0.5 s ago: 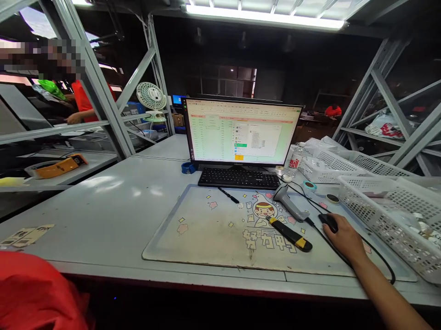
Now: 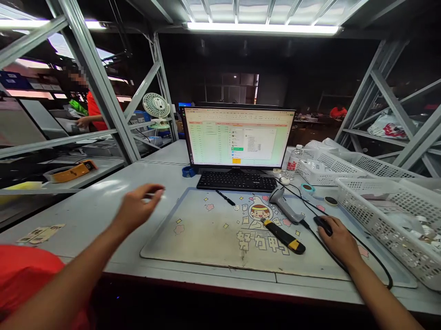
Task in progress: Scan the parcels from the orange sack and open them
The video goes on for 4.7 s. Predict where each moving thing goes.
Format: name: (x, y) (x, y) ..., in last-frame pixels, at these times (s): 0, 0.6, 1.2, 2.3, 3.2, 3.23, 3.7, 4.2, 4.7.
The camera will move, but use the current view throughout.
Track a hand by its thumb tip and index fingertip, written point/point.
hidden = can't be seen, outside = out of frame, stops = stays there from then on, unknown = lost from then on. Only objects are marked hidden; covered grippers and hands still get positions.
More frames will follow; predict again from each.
left hand: (168, 187)/(165, 187) (216, 188)/(213, 182) (219, 188)/(214, 181) unknown

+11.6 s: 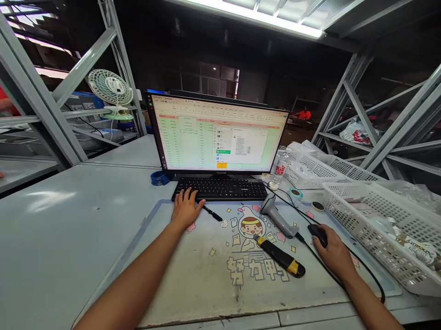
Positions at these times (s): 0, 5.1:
black computer mouse: (318, 235) (327, 247)
grey barcode scanner: (276, 216) (281, 317)
left hand: (202, 199)/(196, 191) (174, 292)/(137, 244)
right hand: (315, 235)/(316, 227) (283, 288)/(284, 279)

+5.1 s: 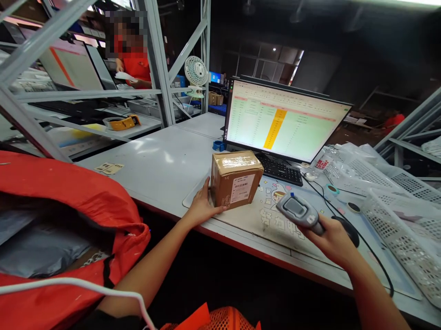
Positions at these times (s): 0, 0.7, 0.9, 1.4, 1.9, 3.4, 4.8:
grey barcode scanner: (300, 212) (308, 208) (309, 208) (313, 206) stops
black and yellow utility knife: hidden (300, 220) (300, 220) (300, 220) (300, 220) (283, 197) (288, 225)
taped brown cardboard box: (236, 180) (229, 189) (228, 186) (228, 189) (229, 188) (231, 194) (234, 199)
left hand: (226, 207)/(209, 176) (217, 197)/(200, 165) (216, 203)/(205, 178) (216, 203)/(204, 179) (216, 203)/(204, 177) (217, 212)/(217, 192) (216, 210)/(211, 184)

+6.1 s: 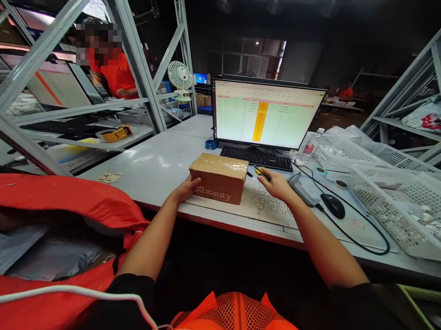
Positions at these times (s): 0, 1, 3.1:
left hand: (201, 178)/(206, 167) (207, 184)/(211, 171) (212, 184)/(204, 162)

